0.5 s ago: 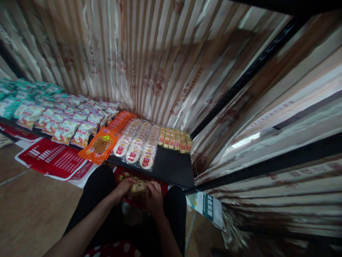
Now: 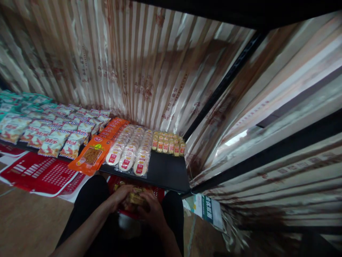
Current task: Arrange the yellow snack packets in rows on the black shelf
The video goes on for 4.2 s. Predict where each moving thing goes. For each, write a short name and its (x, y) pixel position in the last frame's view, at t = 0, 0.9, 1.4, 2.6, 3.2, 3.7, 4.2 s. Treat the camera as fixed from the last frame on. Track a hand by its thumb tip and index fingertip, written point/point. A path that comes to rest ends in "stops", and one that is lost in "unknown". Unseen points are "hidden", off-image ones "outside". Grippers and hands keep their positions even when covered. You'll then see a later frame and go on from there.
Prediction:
yellow snack packet with red label: (137, 198) (159, 181) (161, 174) (159, 154) (156, 149) stops
left hand: (135, 190)/(136, 193) (155, 179)/(159, 182) (158, 174)/(161, 176) (162, 163)/(161, 157) (162, 159)/(159, 152) stops
right hand: (140, 208)/(139, 196) (162, 185)/(158, 183) (163, 178)/(161, 177) (161, 157)/(159, 156) (159, 153)/(157, 151) stops

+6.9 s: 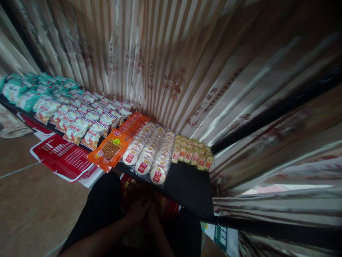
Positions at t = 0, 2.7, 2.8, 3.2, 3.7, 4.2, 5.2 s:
yellow snack packet with red label: hidden hidden hidden (141, 198) (144, 210) (148, 211) (177, 201)
left hand: (150, 202)/(150, 199) (139, 202)/(144, 194) (138, 205)/(143, 198) (136, 212)/(143, 210) (137, 204)/(143, 208) (140, 202)/(147, 204) (171, 203)/(174, 203)

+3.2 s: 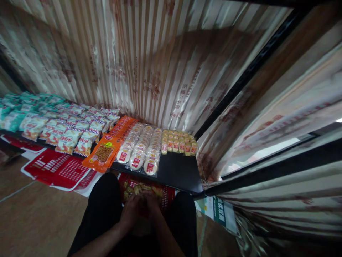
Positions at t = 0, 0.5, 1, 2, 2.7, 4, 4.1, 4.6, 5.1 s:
yellow snack packet with red label: (139, 191) (142, 199) (145, 197) (168, 183) (176, 167) (175, 155) (175, 154) (172, 150) (172, 149)
left hand: (136, 203)/(143, 200) (135, 195)/(141, 197) (138, 192)/(144, 192) (164, 186)/(166, 185) (172, 171)/(174, 166) (173, 163)/(175, 158) (173, 163)/(176, 157) (172, 160)/(176, 155) (169, 160)/(172, 154)
right hand: (144, 193)/(141, 194) (144, 191)/(140, 196) (149, 203)/(143, 199) (170, 187)/(165, 184) (177, 172)/(175, 168) (177, 158)/(175, 156) (177, 157)/(175, 155) (175, 154)/(174, 151) (174, 153)/(175, 149)

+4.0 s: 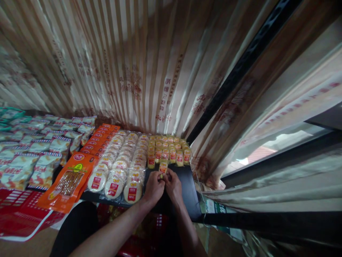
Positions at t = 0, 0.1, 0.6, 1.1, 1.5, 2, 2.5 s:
yellow snack packet with red label: (163, 169) (163, 168) (160, 162) stops
left hand: (160, 182)/(163, 174) (160, 183)/(163, 173) (158, 179)/(163, 170) (155, 179)/(159, 169) (157, 179)/(161, 169) (158, 181)/(162, 171) (161, 191)/(166, 185)
right hand: (165, 174)/(164, 170) (165, 173)/(164, 168) (163, 168)/(163, 162) (162, 166)/(164, 160) (161, 167)/(162, 160) (161, 168)/(163, 161) (164, 181)/(162, 174)

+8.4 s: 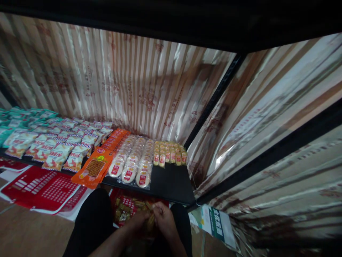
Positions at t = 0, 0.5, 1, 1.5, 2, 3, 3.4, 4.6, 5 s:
yellow snack packet with red label: (151, 218) (161, 209) (163, 204) (169, 186) (170, 178) (171, 182) (173, 183) (168, 184) (171, 179)
left hand: (155, 215)/(155, 219) (163, 200)/(165, 208) (167, 197)/(168, 200) (168, 186)/(170, 186) (171, 180)/(168, 177) (169, 183)/(172, 181) (169, 182)/(173, 180) (165, 195)/(168, 186) (166, 186)/(170, 181)
right hand: (153, 204)/(153, 214) (163, 192)/(161, 199) (166, 188)/(163, 194) (173, 182)/(169, 186) (174, 180)/(172, 179) (173, 185)/(173, 174) (173, 186)/(171, 181) (172, 186)/(169, 184) (173, 182)/(172, 179)

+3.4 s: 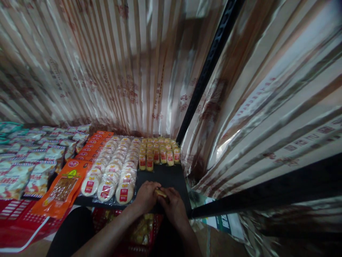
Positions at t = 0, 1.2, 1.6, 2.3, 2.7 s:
yellow snack packet with red label: (160, 193) (154, 197) (157, 188) (160, 170) (159, 164)
left hand: (154, 193)/(161, 188) (148, 213)/(154, 199) (150, 200)/(157, 191) (154, 182)/(159, 174) (154, 179)/(157, 170)
right hand: (160, 196)/(159, 189) (157, 200)/(156, 195) (161, 192)/(159, 187) (163, 173)/(162, 172) (161, 167)/(161, 166)

